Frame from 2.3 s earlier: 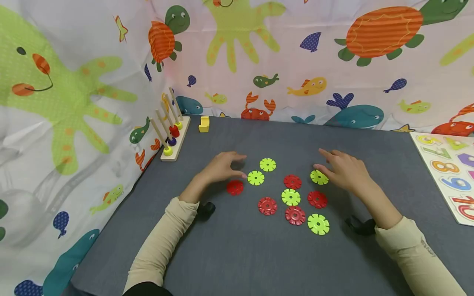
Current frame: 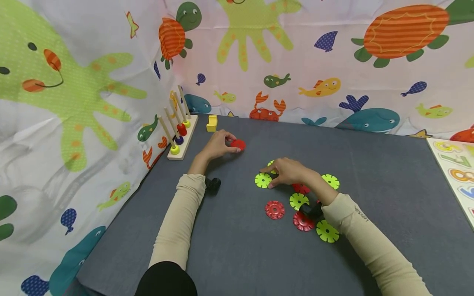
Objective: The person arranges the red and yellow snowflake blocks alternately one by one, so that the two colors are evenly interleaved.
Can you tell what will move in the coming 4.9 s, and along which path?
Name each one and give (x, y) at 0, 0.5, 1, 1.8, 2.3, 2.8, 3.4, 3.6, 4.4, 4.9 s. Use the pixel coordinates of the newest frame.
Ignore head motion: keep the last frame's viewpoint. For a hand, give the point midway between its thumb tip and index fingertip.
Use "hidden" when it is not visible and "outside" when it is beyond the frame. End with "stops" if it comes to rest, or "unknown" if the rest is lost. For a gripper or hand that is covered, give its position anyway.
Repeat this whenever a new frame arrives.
red snowflake block: (238, 146) (231, 145) (229, 145) (228, 144) (228, 144) (228, 145) (228, 145) (228, 145) (228, 145) (233, 144)
yellow snowflake block: (263, 180) (263, 180) (263, 180) (263, 182) (264, 176) (253, 151) (246, 148) stops
left hand: (239, 146) (233, 144) (231, 143) (230, 143) (230, 144) (230, 144) (230, 145) (230, 144) (231, 143) (245, 145)
right hand: (265, 179) (264, 180) (265, 181) (265, 182) (266, 176) (255, 150) (248, 147) (247, 147) (248, 143) (274, 135)

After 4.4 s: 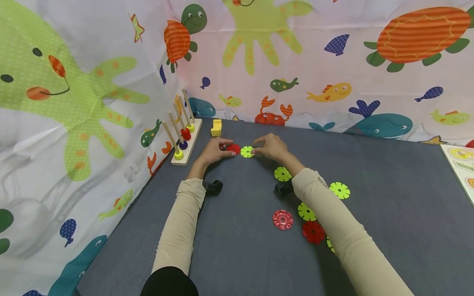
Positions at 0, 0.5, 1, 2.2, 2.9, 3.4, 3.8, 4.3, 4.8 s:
red snowflake block: (283, 220) (283, 220) (283, 220) (284, 221) (286, 214) (283, 170) (273, 154) (267, 153) (263, 153)
left hand: (236, 148) (251, 150) stops
right hand: (254, 148) (281, 141) (295, 200) (286, 222) (286, 215) (284, 170) (273, 155) (268, 153) (263, 153)

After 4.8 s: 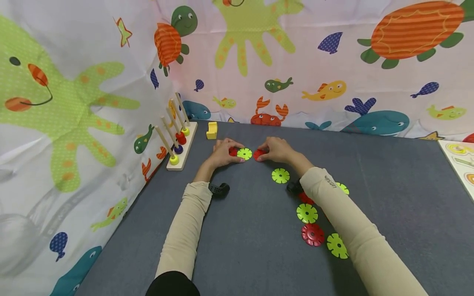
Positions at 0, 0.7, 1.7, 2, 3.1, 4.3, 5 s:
yellow snowflake block: (280, 176) (280, 176) (280, 176) (282, 176) (279, 156) stops
left hand: (246, 153) (248, 150) (263, 155) (263, 155) (263, 155) (278, 157) (278, 158)
right hand: (259, 154) (271, 153) (281, 175) (282, 176) (280, 156) (301, 150) (313, 193)

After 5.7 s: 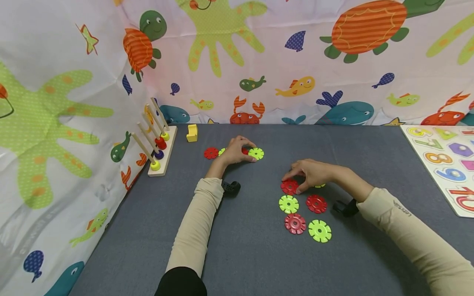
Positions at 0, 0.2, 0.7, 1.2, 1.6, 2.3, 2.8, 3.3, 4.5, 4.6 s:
red snowflake block: (290, 187) (290, 187) (291, 185) (288, 157) (276, 153) (271, 154) (277, 153) stops
yellow snowflake block: (289, 204) (289, 204) (289, 204) (289, 204) (289, 204) (289, 204) (289, 204) (289, 204) (287, 196) (288, 194)
left hand: (257, 154) (257, 154) (257, 154) (257, 154) (257, 154) (257, 154) (273, 154) stops
right hand: (289, 187) (290, 186) (291, 184) (289, 158) (277, 153) (272, 153) (284, 171) (292, 202) (286, 198) (287, 195)

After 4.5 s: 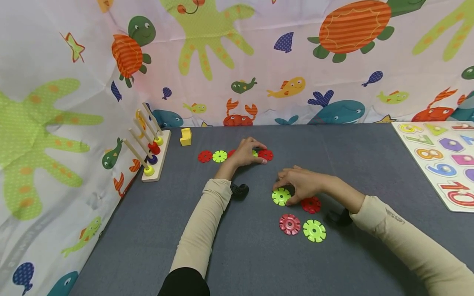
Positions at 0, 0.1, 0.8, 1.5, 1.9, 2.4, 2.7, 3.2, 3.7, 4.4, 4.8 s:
yellow snowflake block: (281, 197) (282, 194) (290, 155) (281, 155) stops
red snowflake block: (290, 224) (290, 224) (290, 224) (290, 224) (290, 224) (290, 224) (290, 224) (290, 225) (294, 203) (301, 158) (299, 158)
left hand: (267, 155) (268, 156) (267, 156) (268, 155) (279, 155) stops
right hand: (280, 199) (281, 196) (288, 157) (280, 156) (291, 157) (295, 214) (290, 226) (289, 226) (293, 204) (300, 158) (297, 158)

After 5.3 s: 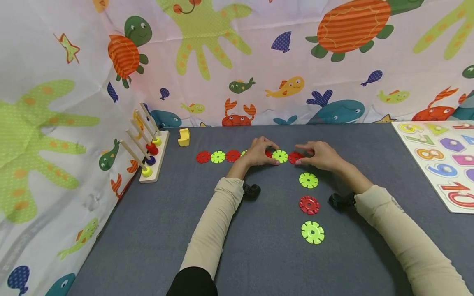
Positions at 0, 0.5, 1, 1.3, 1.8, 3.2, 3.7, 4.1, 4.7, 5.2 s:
yellow snowflake block: (308, 180) (308, 180) (309, 180) (310, 180) (314, 169) (314, 160) stops
red snowflake block: (309, 205) (309, 205) (309, 205) (309, 205) (309, 205) (309, 205) (309, 205) (311, 205) (313, 204) (330, 169)
left hand: (281, 156) (299, 158) (299, 158) (299, 158) (299, 158) (310, 158) (316, 160) stops
right hand: (297, 155) (310, 177) (308, 180) (309, 181) (314, 169) (320, 163) (314, 196) (310, 203) (313, 203) (330, 171)

